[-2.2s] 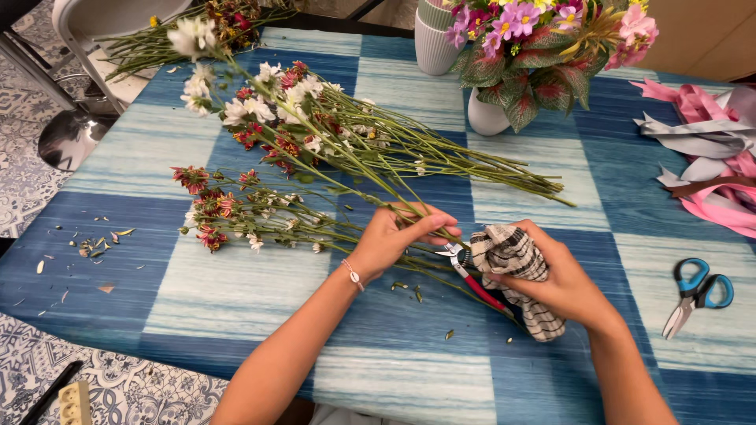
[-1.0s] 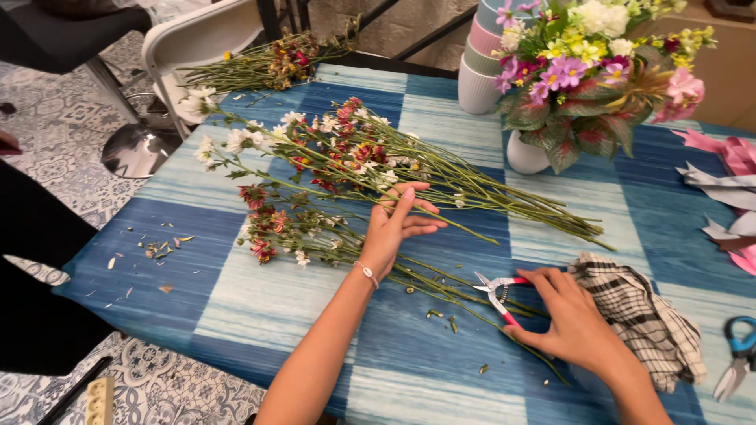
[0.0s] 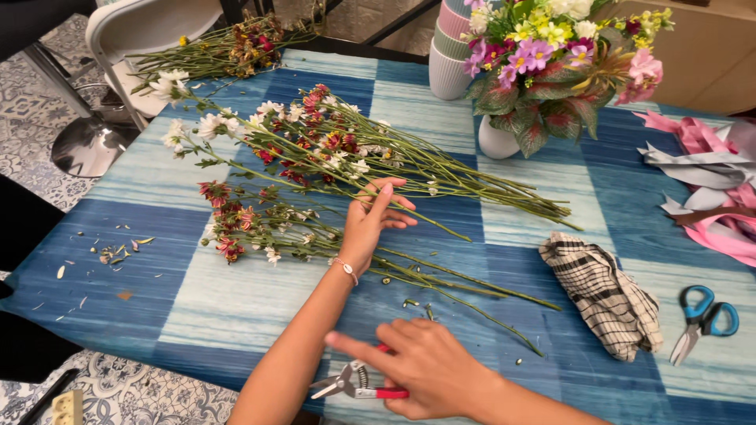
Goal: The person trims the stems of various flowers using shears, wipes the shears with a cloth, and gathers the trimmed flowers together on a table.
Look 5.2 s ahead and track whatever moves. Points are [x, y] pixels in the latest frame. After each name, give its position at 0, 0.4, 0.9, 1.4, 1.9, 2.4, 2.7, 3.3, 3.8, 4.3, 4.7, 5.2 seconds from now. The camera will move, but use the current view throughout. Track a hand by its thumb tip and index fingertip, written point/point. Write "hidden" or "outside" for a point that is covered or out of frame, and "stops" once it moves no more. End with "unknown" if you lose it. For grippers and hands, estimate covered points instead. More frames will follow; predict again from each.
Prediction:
white flower stem: [301, 158] [300, 164] [328, 160] [333, 170] [287, 182] [286, 178] [288, 177] [291, 181] [292, 179] [291, 172] [289, 165] [289, 165]
red-handled pruning shears: [360, 380] [471, 289] [520, 242] [508, 254] [485, 276] [477, 279] [476, 279] [476, 276] [476, 276] [475, 276] [476, 275] [473, 281]
left hand: [389, 186]/[404, 185] [387, 183]/[403, 178] [404, 191]/[423, 180] [464, 252]/[468, 245] [427, 208]/[424, 215] [436, 217]/[433, 223] stops
right hand: [383, 394]/[333, 339] [465, 306]/[457, 280] [494, 250]/[491, 243] [477, 262]/[483, 251] [467, 287]/[464, 272] [460, 292]/[456, 283] [459, 291]/[458, 288] [466, 293]/[466, 298] [468, 292]/[469, 296] [468, 290]/[473, 300] [469, 289]/[475, 298] [461, 298]/[463, 297]

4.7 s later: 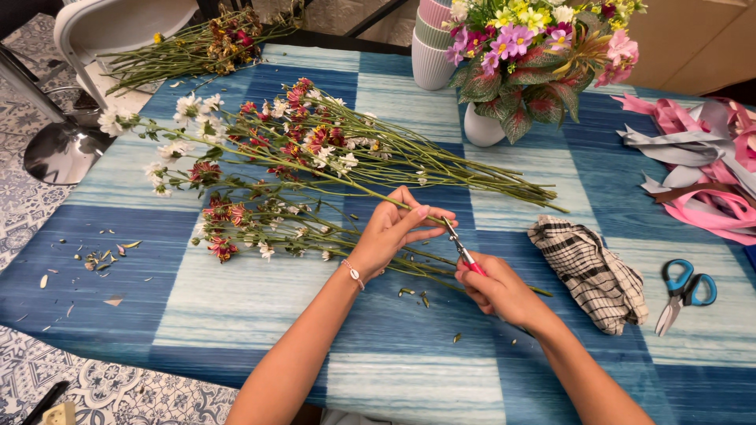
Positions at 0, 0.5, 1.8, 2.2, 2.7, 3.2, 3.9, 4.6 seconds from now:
white flower stem: [276, 161] [277, 160] [282, 162] [285, 160] [266, 157] [267, 149] [399, 138] [418, 151]
red-handled pruning shears: [468, 260] [466, 267] [465, 263] [466, 264] [497, 252] [466, 265] [475, 289] hidden
left hand: [428, 208]/[422, 213] [426, 205]/[420, 211] [432, 209]/[426, 216] [431, 210]/[425, 216] [426, 208]/[420, 214] [440, 224]/[434, 228] [468, 287]/[457, 287] [443, 225]/[452, 211]
right hand: [462, 275]/[468, 283] [455, 284]/[457, 283] [457, 278]/[464, 287] [458, 275]/[465, 287] [473, 270]/[479, 249] [458, 286]/[467, 252] [451, 257]/[450, 237] [450, 258]/[445, 261]

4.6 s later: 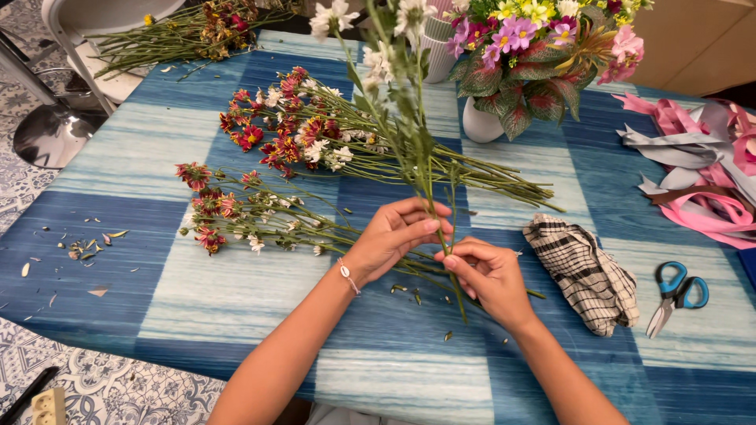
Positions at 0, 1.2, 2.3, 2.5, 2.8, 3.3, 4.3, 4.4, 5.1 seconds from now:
white flower stem: [416, 148] [400, 163] [430, 200] stops
red-handled pruning shears: hidden [478, 232] [474, 245] stops
left hand: [439, 225]/[449, 210] [407, 196]/[418, 189] [427, 220]/[444, 212] [427, 223]/[444, 216] stops
right hand: [445, 258]/[440, 261] [466, 243]/[474, 210] [459, 249]/[475, 225] [457, 253]/[470, 229] stops

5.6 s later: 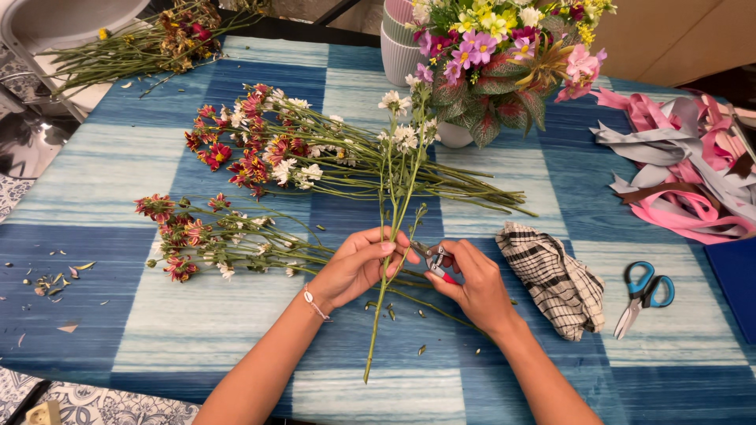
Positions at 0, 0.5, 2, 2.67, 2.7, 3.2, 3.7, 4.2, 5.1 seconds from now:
white flower stem: [396, 220] [394, 215] [413, 190] stops
red-handled pruning shears: [439, 262] [447, 259] [432, 275] stops
left hand: [392, 246]/[406, 243] [395, 249]/[407, 247] [412, 263]/[419, 250] [415, 267]/[426, 252] stops
right hand: [426, 272]/[438, 251] [435, 270]/[445, 248] [418, 287]/[424, 272] [418, 287]/[420, 271] [418, 287]/[420, 271] [418, 288]/[421, 276] stops

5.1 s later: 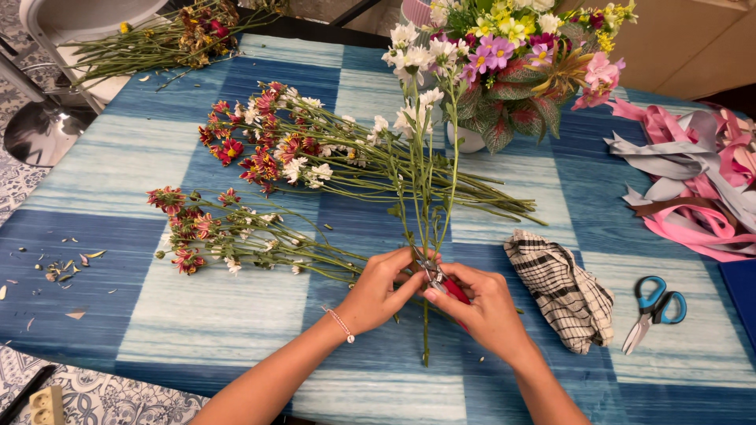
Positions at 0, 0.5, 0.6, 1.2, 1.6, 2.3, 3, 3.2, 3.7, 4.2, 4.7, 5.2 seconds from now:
white flower stem: [425, 195] [440, 198] [445, 199] [457, 206] [459, 208] [435, 206] [429, 193] stops
red-handled pruning shears: [439, 280] [458, 297] [461, 297] [464, 302] [463, 301] [494, 283] [458, 263] stops
left hand: [425, 273]/[438, 259] [426, 274]/[442, 268] [425, 275]/[440, 273] [422, 280]/[443, 279] [424, 283]/[443, 283] [431, 283]/[445, 268] [431, 279]/[425, 274] [431, 280]/[426, 275] stops
right hand: [427, 293]/[430, 280] [443, 294]/[434, 292] [448, 296]/[438, 296] [449, 296]/[444, 309] [453, 300]/[441, 305] [481, 289]/[473, 258] [447, 270]/[469, 257] stops

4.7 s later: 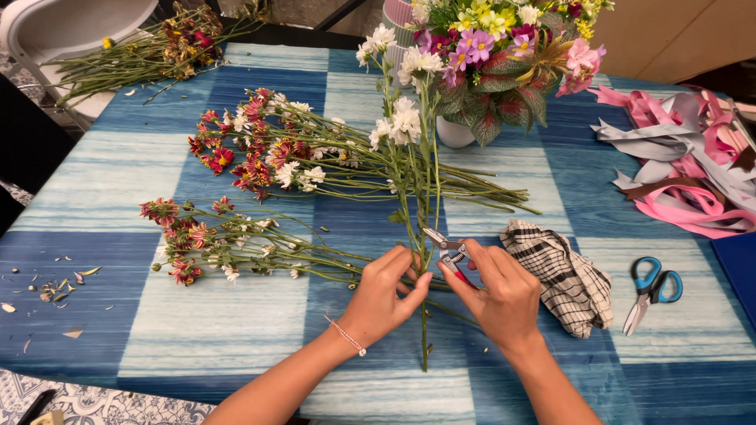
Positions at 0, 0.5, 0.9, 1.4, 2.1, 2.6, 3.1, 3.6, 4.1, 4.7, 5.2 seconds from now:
white flower stem: [421, 196] [420, 192] [419, 190] [420, 190] [404, 182] [405, 190] [421, 196] [421, 199] [418, 204] [421, 202] [375, 175]
red-handled pruning shears: [454, 255] [454, 255] [485, 262] [449, 230] [470, 262] [460, 252] [460, 228] [458, 229] [456, 232] [455, 237] [470, 290]
left hand: [428, 276]/[421, 277] [427, 275]/[422, 276] [429, 276]/[424, 275] [429, 276]/[426, 273] [417, 263]/[416, 263] [415, 256]/[417, 258] [419, 268]/[419, 269] [420, 270]/[419, 272] [419, 269]/[415, 274] [420, 269]/[414, 277] [402, 239]/[410, 236]
right hand: [445, 264]/[462, 245] [447, 263]/[461, 247] [468, 256]/[483, 258] [424, 228]/[446, 229] [441, 272]/[455, 270] [442, 263]/[444, 229] [451, 243]/[464, 217] [451, 246]/[468, 217] [465, 257]/[476, 232] [468, 261]/[475, 240] [460, 304]/[453, 266]

